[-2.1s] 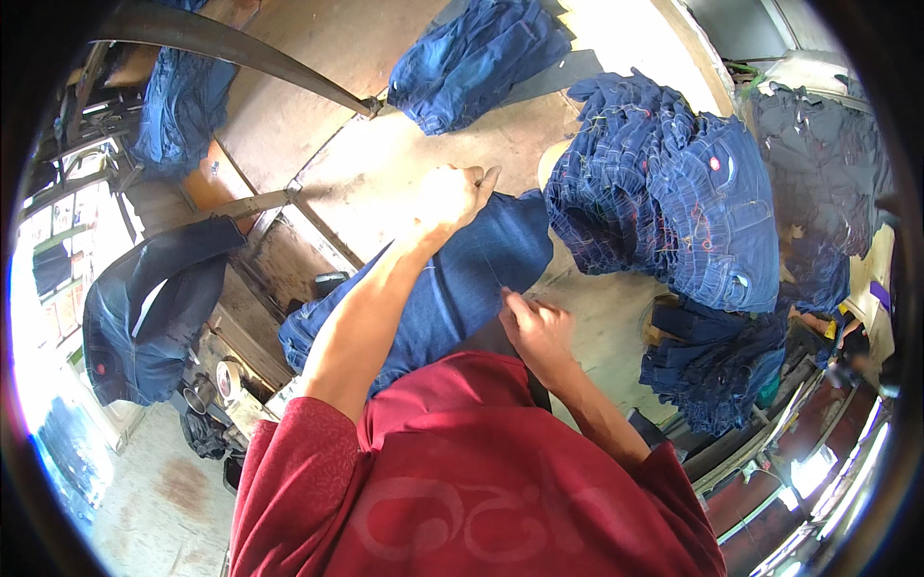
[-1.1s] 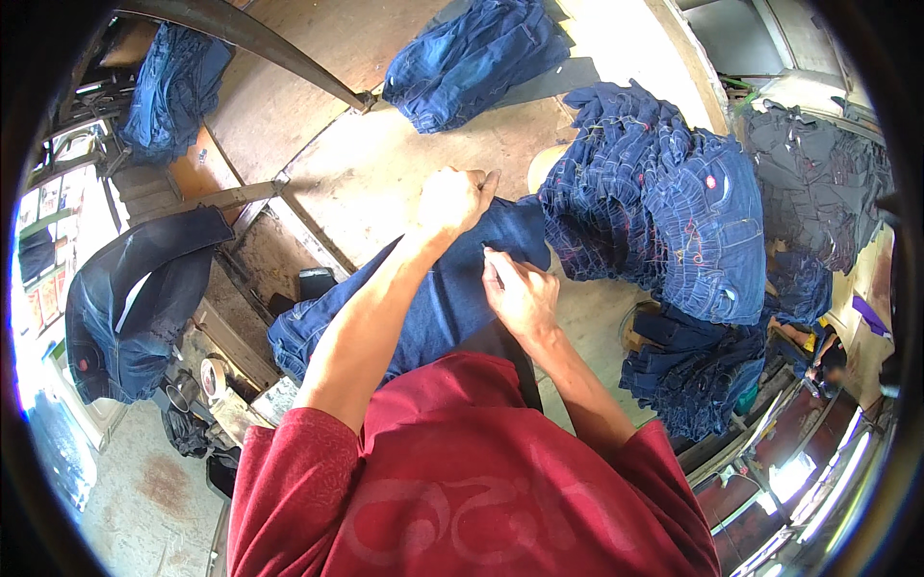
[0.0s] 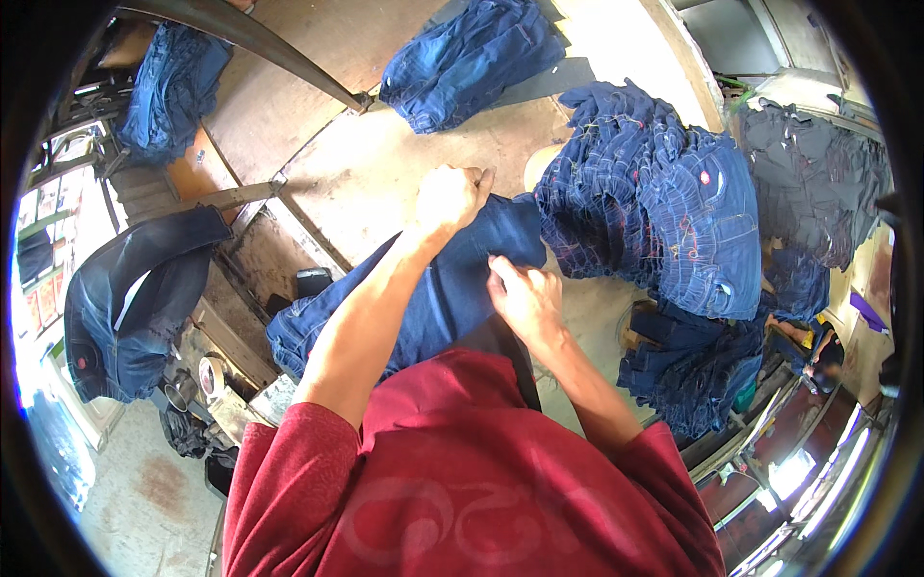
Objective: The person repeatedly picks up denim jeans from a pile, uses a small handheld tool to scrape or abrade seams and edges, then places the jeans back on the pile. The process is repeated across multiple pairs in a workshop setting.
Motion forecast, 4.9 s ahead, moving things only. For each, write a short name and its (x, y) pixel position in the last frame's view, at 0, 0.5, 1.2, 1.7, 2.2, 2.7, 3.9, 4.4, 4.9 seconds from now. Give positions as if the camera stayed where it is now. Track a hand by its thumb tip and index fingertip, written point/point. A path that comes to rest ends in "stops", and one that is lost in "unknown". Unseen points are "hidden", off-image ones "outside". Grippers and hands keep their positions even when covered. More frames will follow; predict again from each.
blue denim jeans: (436, 293) (435, 289) (453, 298) (408, 307) stops
small metal scraping blade: (491, 258) (495, 253) (543, 261) (541, 253) (546, 255) (534, 263) (537, 270) (541, 267) (573, 246)
left hand: (492, 172)/(475, 189) (492, 172)/(474, 189) (473, 245)/(457, 241) (480, 289)/(470, 276) (494, 280)/(496, 285) (498, 271)/(496, 271) (494, 275)/(496, 280) (473, 282)/(477, 280) (340, 360)/(328, 353)
right hand: (495, 269)/(496, 262) (497, 266)/(499, 259) (516, 265)/(538, 249) (524, 256)/(529, 252) (523, 263)/(524, 258) (522, 266)/(524, 266) (522, 270)/(525, 269) (526, 267)/(528, 267) (564, 253)/(560, 248)

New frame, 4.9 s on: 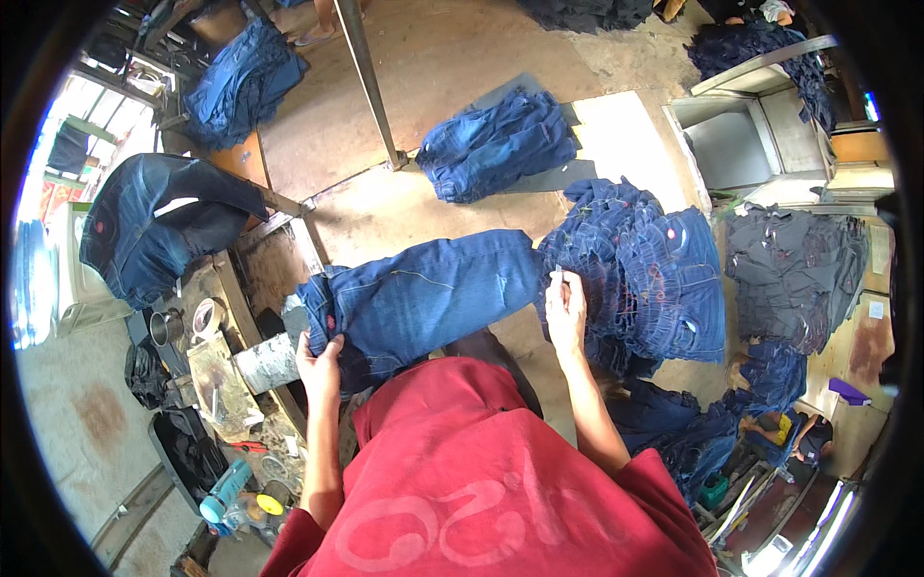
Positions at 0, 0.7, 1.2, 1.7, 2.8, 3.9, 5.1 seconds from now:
blue denim jeans: (419, 300) (404, 305) (406, 305) (402, 304) (407, 306) (524, 236) (410, 312)
small metal scraping blade: (560, 277) (489, 317) (460, 321) (390, 349) (462, 299) (609, 204) (460, 328)
left hand: (341, 334)/(331, 329) (369, 351)/(387, 336) (363, 356)/(384, 337) (363, 359)/(375, 346) (356, 359)/(364, 339) (481, 323)/(480, 304) (431, 255)/(392, 223)
right hand: (552, 281)/(550, 279) (485, 322)/(484, 318) (457, 329)/(457, 321) (395, 345)/(408, 352) (467, 311)/(484, 311) (587, 201)/(591, 221) (460, 335)/(464, 317)

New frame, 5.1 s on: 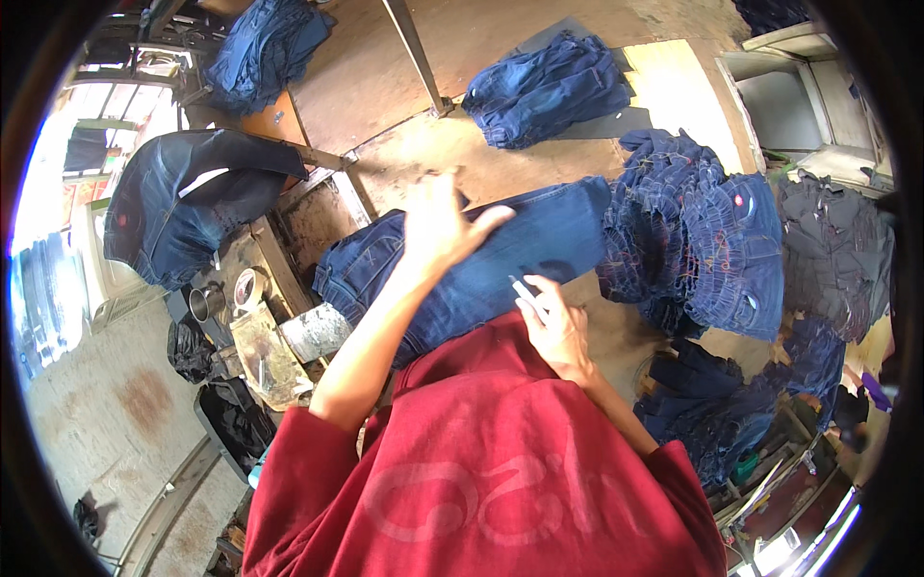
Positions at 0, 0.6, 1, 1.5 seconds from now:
blue denim jeans: (469, 274) (459, 241) (466, 254) (464, 254)
small metal scraping blade: (523, 291) (462, 239) (484, 285) (471, 252)
left hand: (491, 213)/(446, 178) (494, 175)/(469, 185) (490, 170)/(473, 185) (489, 169)/(473, 186)
right hand: (523, 299)/(527, 280) (468, 255)/(465, 243) (489, 295)/(485, 285) (475, 269)/(473, 256)

